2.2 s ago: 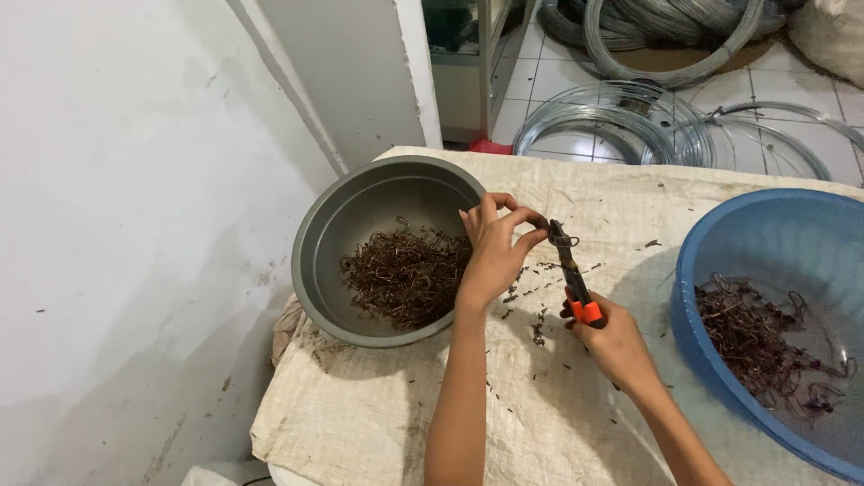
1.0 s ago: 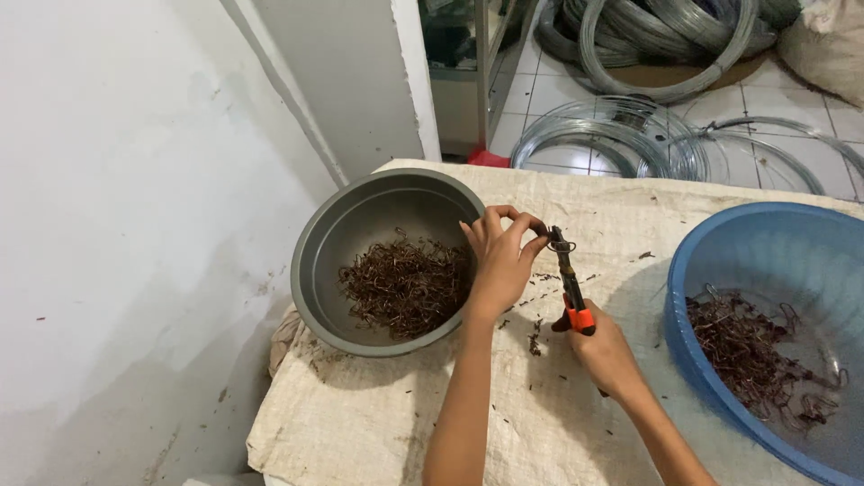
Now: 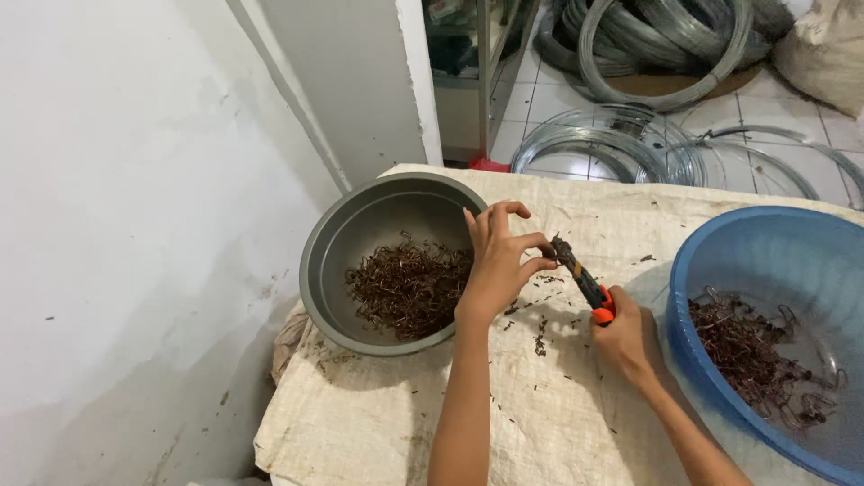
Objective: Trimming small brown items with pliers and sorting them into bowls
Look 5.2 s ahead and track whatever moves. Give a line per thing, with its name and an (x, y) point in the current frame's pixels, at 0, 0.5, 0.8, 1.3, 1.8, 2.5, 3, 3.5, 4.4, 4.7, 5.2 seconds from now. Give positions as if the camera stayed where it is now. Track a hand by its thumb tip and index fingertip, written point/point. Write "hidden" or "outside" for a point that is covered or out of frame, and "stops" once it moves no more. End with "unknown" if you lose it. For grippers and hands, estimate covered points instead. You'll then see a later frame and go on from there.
orange and black cutting pliers: (593, 293) (590, 291) (582, 297) (581, 319) (572, 307) (555, 308) stops
small brown wire hook: (552, 251) (547, 249) (537, 256) (521, 253) (504, 251) hidden hidden hidden hidden hidden hidden
tangled clump of brown wire hooks: (409, 288) (409, 288) (409, 288) (409, 288) (409, 288) (391, 273) stops
left hand: (561, 263)/(545, 258) (554, 262)/(542, 256) (545, 263)/(532, 258) (557, 278)/(546, 269) (399, 276)/(388, 269) (405, 280)/(394, 273) (403, 283)/(394, 278) (398, 259)/(389, 250) (401, 279)/(396, 267) (401, 290)/(399, 279) (404, 298)/(403, 288)
right hand: (591, 317)/(597, 310) (591, 317)/(597, 310) (578, 329)/(605, 311) (569, 314)/(583, 297) (526, 294)/(533, 278) (439, 296)/(429, 289) (438, 287)/(428, 279) (443, 268)/(437, 265) (439, 274)/(434, 263) (438, 281)/(430, 274) (438, 287)/(425, 278)

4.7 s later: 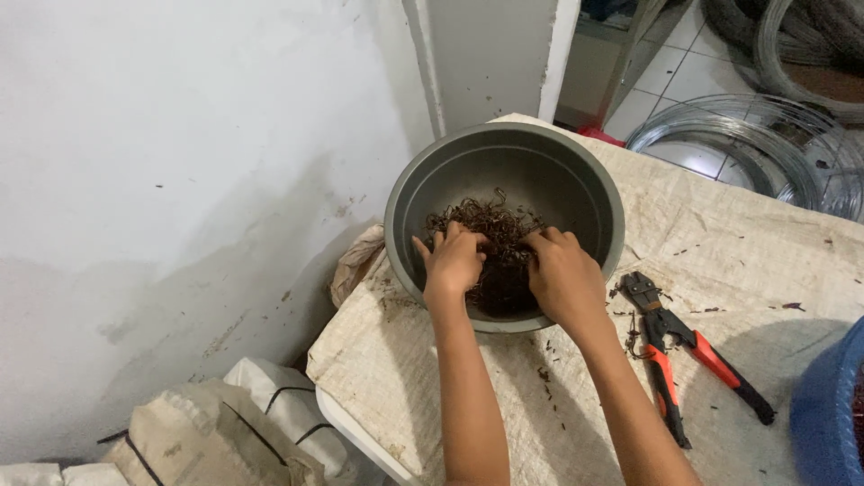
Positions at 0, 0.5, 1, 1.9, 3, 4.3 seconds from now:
left hand: (484, 254)/(484, 241) (487, 264)/(487, 253) (484, 256)/(486, 252) (500, 209)/(503, 204) (493, 207)/(489, 205) (509, 214)/(507, 205)
right hand: (533, 258)/(525, 247) (531, 265)/(518, 250) (532, 271)/(520, 254) (534, 250)/(530, 219) (521, 240)/(526, 238) (507, 252)/(516, 224)

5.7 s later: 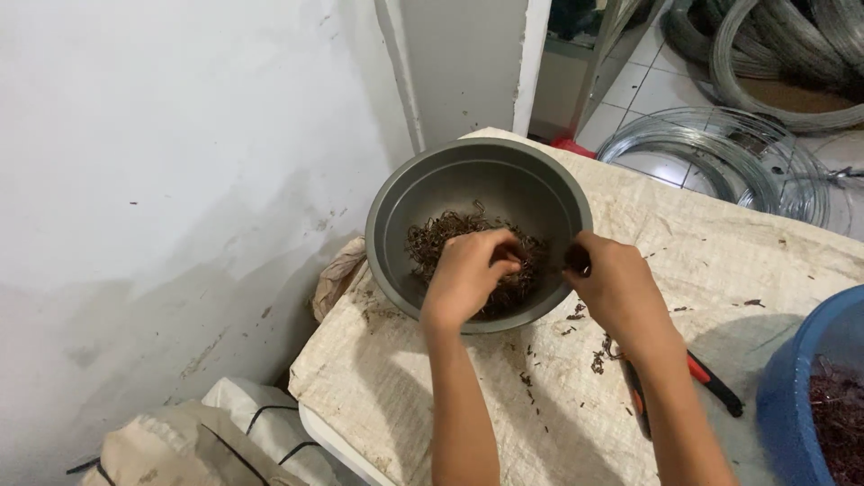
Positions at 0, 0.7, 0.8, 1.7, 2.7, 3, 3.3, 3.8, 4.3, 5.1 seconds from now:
left hand: (516, 267)/(520, 254) (567, 299)/(575, 280) (568, 304)/(573, 276) (481, 248)/(475, 234) (528, 254)/(524, 235) (542, 253)/(539, 235) (543, 251)/(539, 232) (536, 263)/(531, 244) (489, 257)/(479, 234) (505, 252)/(499, 230)
right hand: (567, 273)/(572, 260) (588, 268)/(575, 263) (587, 267)/(575, 262) (505, 265)/(505, 262) (547, 219)/(543, 207) (568, 244)/(558, 223) (576, 272)/(565, 237) (589, 273)/(581, 252) (548, 255)/(547, 235) (555, 237)/(538, 237)

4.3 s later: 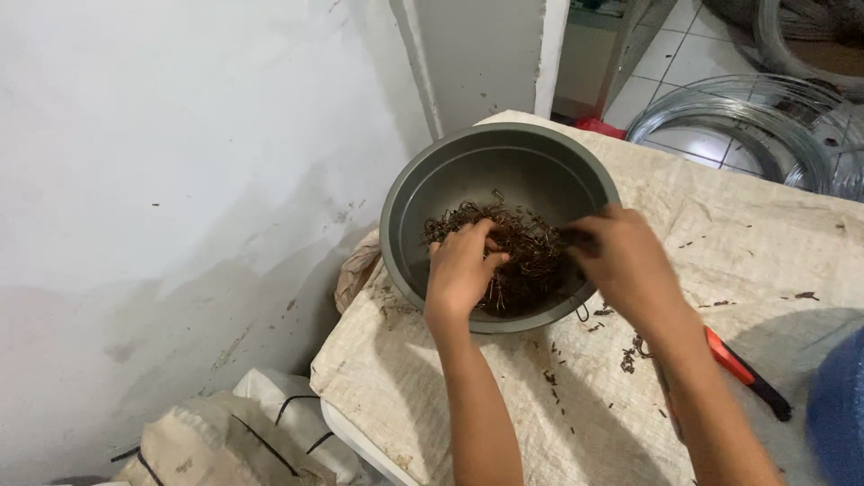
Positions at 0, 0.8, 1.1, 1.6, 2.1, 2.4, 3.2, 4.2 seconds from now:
left hand: (506, 254)/(494, 229) (522, 248)/(515, 224) (520, 249)/(519, 240) (489, 236)/(471, 226) (510, 239)/(491, 223) (506, 244)/(487, 224) (540, 251)/(523, 220) (543, 257)/(525, 225)
right hand: (569, 250)/(568, 228) (577, 230)/(558, 230) (579, 223)/(561, 223) (567, 227)/(555, 226) (558, 225)/(552, 235) (558, 224)/(540, 210) (593, 221)/(610, 208) (597, 241)/(602, 217)

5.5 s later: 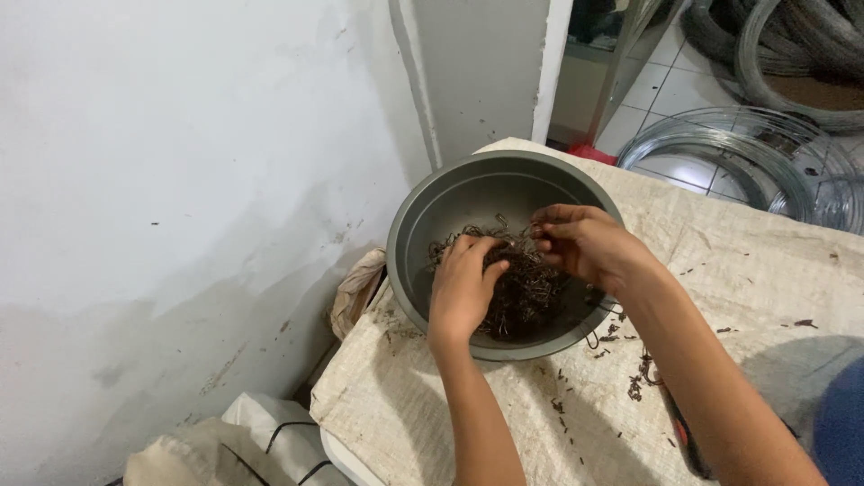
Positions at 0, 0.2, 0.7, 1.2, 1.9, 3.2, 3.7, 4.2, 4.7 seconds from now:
left hand: (504, 258)/(498, 242) (509, 247)/(508, 246) (501, 251)/(498, 255) (526, 287)/(523, 276) (521, 272)/(506, 256) (505, 268)/(491, 258) (512, 276)/(508, 257) (529, 269)/(531, 266) (489, 261)/(487, 264)
right hand: (548, 231)/(530, 220) (550, 231)/(537, 220) (537, 234)/(528, 220) (550, 297)/(551, 271) (563, 339)/(556, 303) (535, 310)/(524, 315) (553, 256)/(537, 255) (561, 261)/(549, 249) (550, 272)/(549, 244)

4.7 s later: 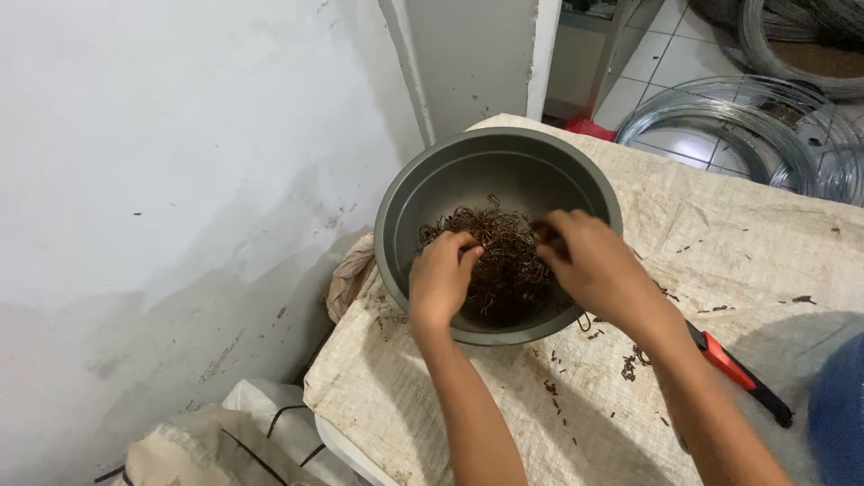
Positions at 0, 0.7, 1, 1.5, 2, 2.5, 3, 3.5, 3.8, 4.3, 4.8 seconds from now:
left hand: (478, 245)/(477, 249) (477, 254)/(474, 258) (477, 253)/(470, 257) (476, 248)/(469, 249) (478, 248)/(471, 248) (504, 262)/(497, 248) (513, 262)/(518, 258) (540, 296)/(541, 289) (545, 301)/(549, 294) (543, 300)/(541, 288) (538, 292)/(539, 284)
right hand: (540, 256)/(540, 227) (538, 275)/(542, 272) (544, 276)/(540, 286) (539, 274)/(536, 261) (544, 287)/(547, 283) (541, 259)/(533, 263) (553, 266)/(541, 253) (547, 323)/(540, 303) (552, 327)/(561, 315) (574, 318)/(576, 298) (585, 322)/(569, 289)

